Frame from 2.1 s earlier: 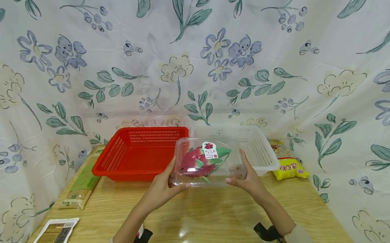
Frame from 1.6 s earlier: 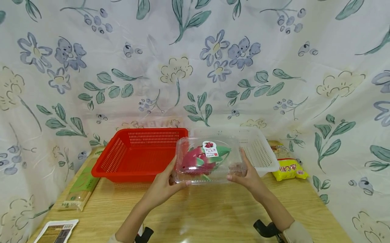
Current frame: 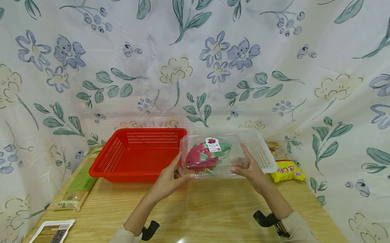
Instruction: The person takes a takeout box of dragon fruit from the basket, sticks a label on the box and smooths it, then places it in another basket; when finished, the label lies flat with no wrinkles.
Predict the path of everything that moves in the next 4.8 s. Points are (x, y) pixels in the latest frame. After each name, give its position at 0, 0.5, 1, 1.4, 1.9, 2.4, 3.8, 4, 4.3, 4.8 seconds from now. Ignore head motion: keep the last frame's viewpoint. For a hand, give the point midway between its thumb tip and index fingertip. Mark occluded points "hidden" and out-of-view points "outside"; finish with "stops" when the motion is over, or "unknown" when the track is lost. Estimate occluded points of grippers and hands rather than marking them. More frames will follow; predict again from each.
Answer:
clear takeout box of dragon fruit: (213, 156) (214, 155) (215, 152) (217, 150) (218, 149) (222, 148) stops
right hand: (233, 154) (233, 153) (234, 151) (235, 149) (237, 148) (240, 146) (240, 145) stops

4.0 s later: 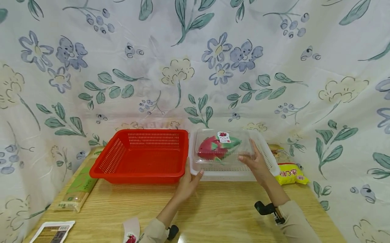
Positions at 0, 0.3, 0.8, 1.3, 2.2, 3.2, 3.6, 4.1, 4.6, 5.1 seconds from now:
right hand: (242, 147) (241, 147) (240, 146) (239, 147) (238, 147) (237, 149) (237, 150) (236, 152) stops

